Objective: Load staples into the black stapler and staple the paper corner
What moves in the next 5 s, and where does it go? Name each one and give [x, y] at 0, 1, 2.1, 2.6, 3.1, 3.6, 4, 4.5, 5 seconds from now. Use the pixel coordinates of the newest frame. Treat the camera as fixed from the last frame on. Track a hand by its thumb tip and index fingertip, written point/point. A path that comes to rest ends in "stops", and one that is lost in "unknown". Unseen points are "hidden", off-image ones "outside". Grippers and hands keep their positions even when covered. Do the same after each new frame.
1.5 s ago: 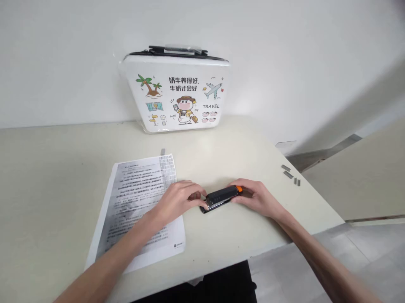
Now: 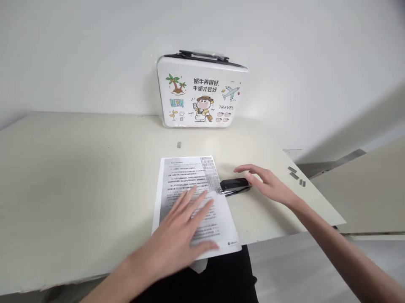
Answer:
black stapler with orange button: [235, 186] [224, 190] [219, 191] [226, 188] [245, 192] [258, 194] [266, 189] [275, 183] [231, 174]
printed paper sheets: [192, 202] [194, 206] [194, 207] [194, 207] [190, 208] [191, 208] [235, 187] [261, 162] [259, 168]
left hand: [215, 244]/[214, 199] [229, 200]/[223, 174] [228, 200]/[222, 176] [227, 200]/[222, 175] [224, 201]/[218, 177] [173, 235]/[179, 200] [229, 216]/[229, 183] [260, 183]/[254, 161] [193, 160]/[195, 161]
right hand: [244, 174]/[236, 173] [214, 170]/[208, 172] [213, 175]/[207, 170] [220, 168]/[211, 167] [247, 196]/[247, 190] [262, 198]/[263, 196] [270, 197]/[272, 191] [279, 191]/[282, 185] [235, 178]/[237, 176]

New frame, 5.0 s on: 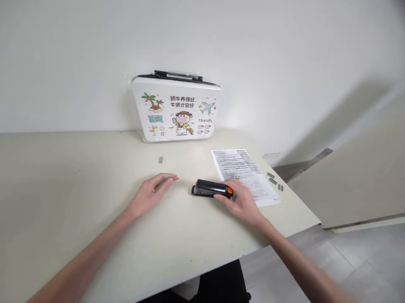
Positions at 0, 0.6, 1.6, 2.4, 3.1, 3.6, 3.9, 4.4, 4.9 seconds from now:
black stapler with orange button: [213, 189] [174, 180] [175, 180] [169, 184] [179, 174] [180, 166] [175, 156] [163, 154] [163, 154]
strip of staples: hidden hidden hidden hidden hidden hidden [138, 190] [146, 191] [198, 198]
left hand: [174, 179]/[177, 179] [146, 169]/[152, 174] [134, 163]/[144, 167] [146, 176]/[156, 175] [149, 177]/[153, 167] [148, 178]/[152, 173] [145, 178]/[147, 175] [144, 175]/[154, 172] [177, 185]/[190, 196]
right hand: [217, 194]/[220, 191] [185, 174]/[181, 177] [181, 184]/[182, 179] [188, 185]/[171, 187] [193, 178]/[183, 172] [184, 170]/[186, 164] [173, 160]/[181, 158] [160, 175]/[160, 164] [203, 198]/[201, 196]

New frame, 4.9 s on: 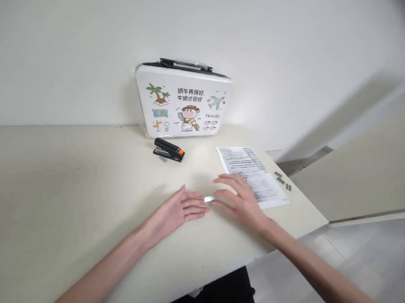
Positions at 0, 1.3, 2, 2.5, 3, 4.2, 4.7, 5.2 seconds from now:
black stapler with orange button: [168, 150] [168, 150] [168, 150] [168, 150] [171, 154] [217, 178] stops
printed paper sheets: [248, 174] [249, 173] [197, 234] [161, 241] [141, 221] stops
strip of staples: [209, 199] [272, 169] stops
left hand: [188, 186]/[202, 197] [192, 187]/[198, 192] [197, 208]/[201, 192] [164, 211]/[170, 188] [143, 206]/[148, 182] [195, 189]/[198, 187] [205, 182]/[200, 181] [170, 162]/[170, 158]
right hand: [216, 199]/[214, 197] [261, 195]/[257, 182] [216, 254]/[208, 247] [216, 185]/[212, 185] [174, 160]/[180, 156] [235, 170]/[227, 176] [233, 172]/[225, 175] [224, 183]/[223, 175]

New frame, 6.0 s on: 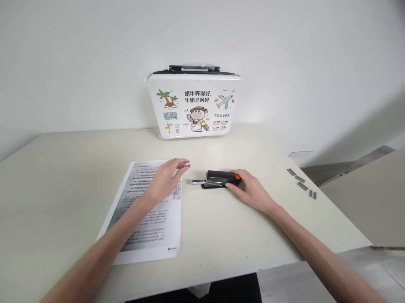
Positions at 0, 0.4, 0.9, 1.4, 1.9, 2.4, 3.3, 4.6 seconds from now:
black stapler with orange button: [221, 179] [219, 179] [219, 178] [220, 178] [220, 178] [216, 196] [214, 200] [207, 203]
printed paper sheets: [147, 208] [147, 208] [147, 208] [147, 208] [147, 208] [147, 208] [148, 218] [174, 220]
short strip of staples: [187, 165] [198, 181] [198, 182] [198, 182] [199, 183] hidden hidden hidden
left hand: [188, 167]/[189, 164] [198, 182]/[200, 179] [198, 181]/[201, 181] [197, 183]/[202, 184] [194, 186]/[198, 183] [209, 209]/[204, 201] outside/[159, 242] [207, 218]/[205, 183]
right hand: [229, 184]/[228, 176] [228, 184]/[228, 176] [228, 184]/[228, 177] [228, 184]/[228, 177] [229, 182]/[229, 174] [225, 197]/[222, 190] [224, 202]/[224, 193] [201, 180]/[195, 180]

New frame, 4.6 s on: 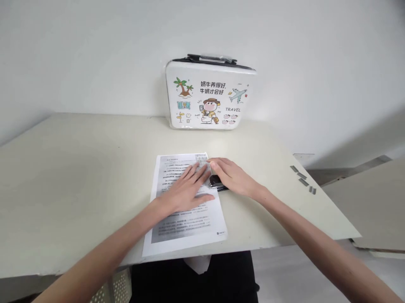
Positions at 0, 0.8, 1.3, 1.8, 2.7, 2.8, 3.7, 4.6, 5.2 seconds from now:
black stapler with orange button: [218, 183] [212, 185] [213, 184] [213, 184] [213, 186] [213, 187] [212, 185] [253, 180] [264, 172]
printed paper sheets: [184, 199] [186, 202] [186, 202] [186, 202] [186, 202] [186, 202] [186, 202] [178, 203] [241, 172]
left hand: [214, 200]/[213, 170] [215, 199]/[212, 169] [215, 197]/[211, 170] [215, 197]/[211, 172] [215, 196]/[210, 174] [215, 196]/[210, 174] [214, 198]/[210, 173] [154, 226]/[156, 191] [234, 193]/[230, 168]
right hand: [213, 164]/[204, 166] [205, 170]/[200, 168] [205, 169]/[199, 169] [207, 171]/[199, 168] [210, 173]/[201, 166] [210, 173]/[202, 167] [206, 172]/[199, 164] [257, 186]/[257, 177] [270, 179]/[269, 171]

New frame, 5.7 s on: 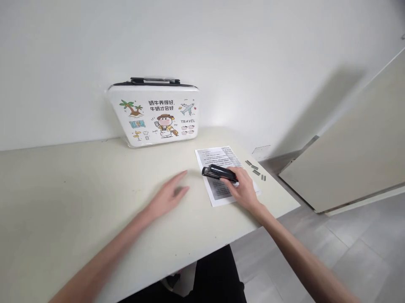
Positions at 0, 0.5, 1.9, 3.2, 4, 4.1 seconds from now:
black stapler with orange button: [220, 173] [163, 178] [165, 183] [164, 183] [136, 169] [134, 170]
left hand: [190, 186]/[189, 172] [134, 179]/[138, 181] [126, 176]/[139, 179] [147, 194]/[154, 181] [125, 185]/[132, 182] [123, 185]/[133, 181]
right hand: [223, 178]/[224, 172] [164, 182]/[166, 174] [172, 185]/[166, 181] [173, 184]/[167, 184] [134, 173]/[143, 166] [133, 170]/[138, 162]

